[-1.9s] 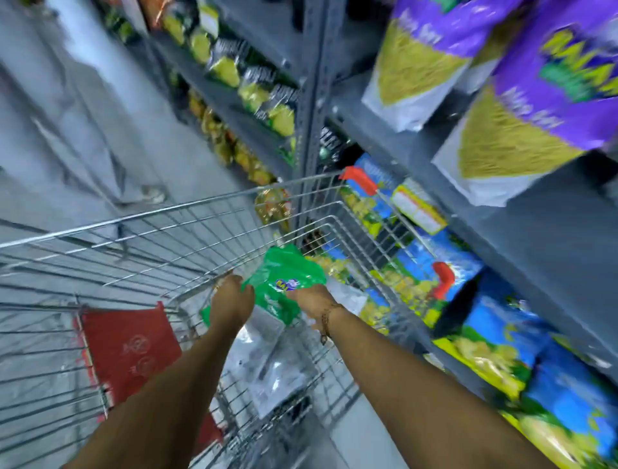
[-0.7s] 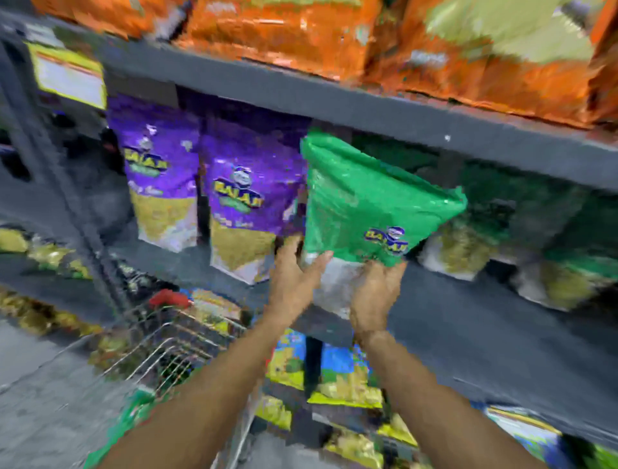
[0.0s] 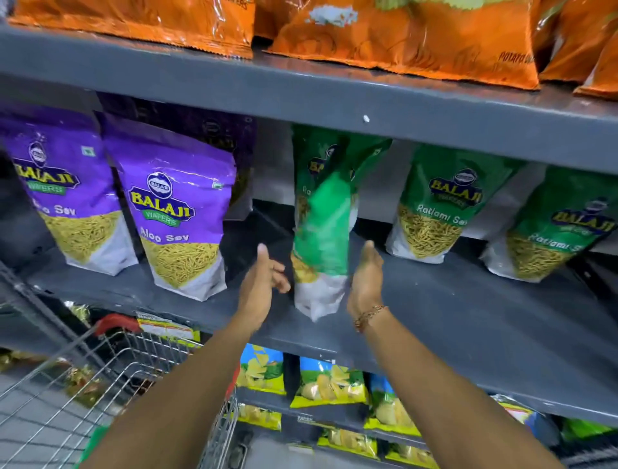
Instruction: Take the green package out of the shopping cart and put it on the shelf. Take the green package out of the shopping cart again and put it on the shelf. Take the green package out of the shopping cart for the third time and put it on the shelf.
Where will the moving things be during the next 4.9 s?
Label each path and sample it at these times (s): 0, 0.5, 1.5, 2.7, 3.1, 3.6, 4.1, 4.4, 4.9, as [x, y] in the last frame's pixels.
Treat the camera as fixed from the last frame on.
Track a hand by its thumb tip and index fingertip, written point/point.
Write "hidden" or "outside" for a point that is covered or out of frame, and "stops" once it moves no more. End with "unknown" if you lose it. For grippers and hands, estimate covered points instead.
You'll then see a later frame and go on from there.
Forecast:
green Balaji Ratlami Sev package: [322, 247] [330, 228] hidden [332, 235] stops
green Balaji Ratlami Sev package: hidden hidden outside [491, 265] [470, 281] [481, 266] stops
left hand: [263, 246]/[285, 273] [308, 255]/[296, 257] outside [439, 280]/[454, 276] [428, 286]/[431, 323] [482, 272]/[435, 270] [218, 332]/[240, 348] outside outside
right hand: [369, 250]/[363, 250] [354, 254]/[347, 251] [132, 450]/[142, 434] [519, 297]/[503, 282] [522, 283]/[515, 274] [505, 275]/[474, 265] [299, 337]/[289, 354] outside outside

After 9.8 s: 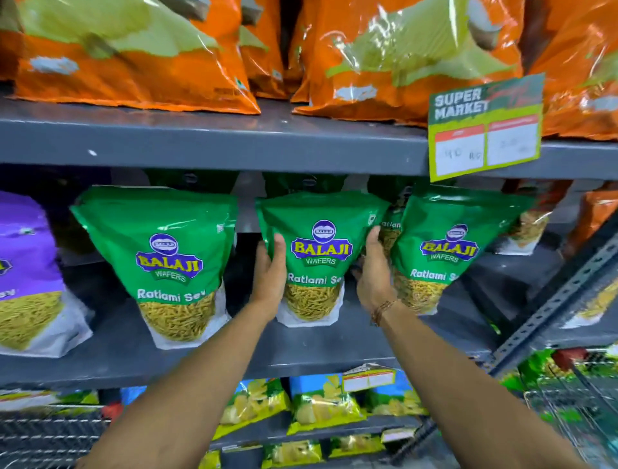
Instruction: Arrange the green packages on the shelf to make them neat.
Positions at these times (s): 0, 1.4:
green Balaji Ratlami Sev package: [317, 256] [333, 263]
green Balaji Ratlami Sev package: [441, 250] [428, 249]
left hand: [290, 240]/[286, 238] [420, 224]/[417, 238]
right hand: [361, 229]/[343, 233] [505, 210]/[488, 211]

